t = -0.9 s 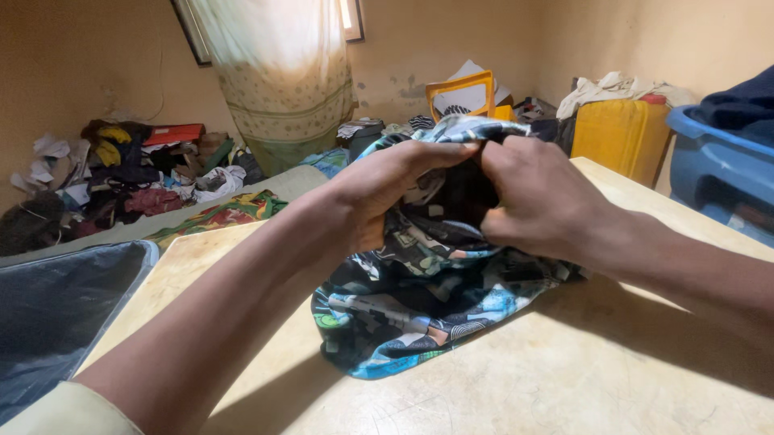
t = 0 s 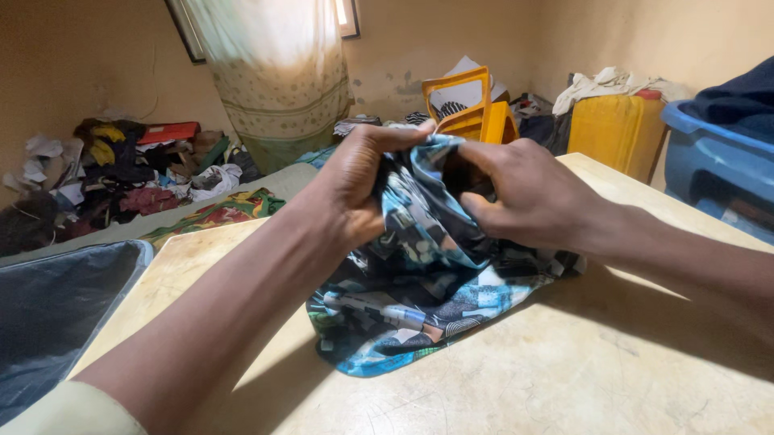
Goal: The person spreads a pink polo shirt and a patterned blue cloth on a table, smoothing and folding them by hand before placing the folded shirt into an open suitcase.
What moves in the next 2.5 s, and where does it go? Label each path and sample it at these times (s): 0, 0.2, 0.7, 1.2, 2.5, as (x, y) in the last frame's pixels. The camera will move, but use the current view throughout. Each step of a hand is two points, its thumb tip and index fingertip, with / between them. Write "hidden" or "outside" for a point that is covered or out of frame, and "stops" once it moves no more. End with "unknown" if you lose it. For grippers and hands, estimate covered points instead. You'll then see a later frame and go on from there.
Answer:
patterned blue cloth: (429, 266) (428, 263) (431, 262) (437, 260) (433, 245)
left hand: (433, 122)/(441, 132) (461, 175)/(459, 200) (442, 160)/(458, 168) (424, 213)/(426, 206) (426, 167)/(435, 175)
right hand: (466, 197)/(465, 170) (476, 217)/(467, 156) (481, 181)/(463, 180) (489, 136)/(482, 139) (499, 152)/(477, 164)

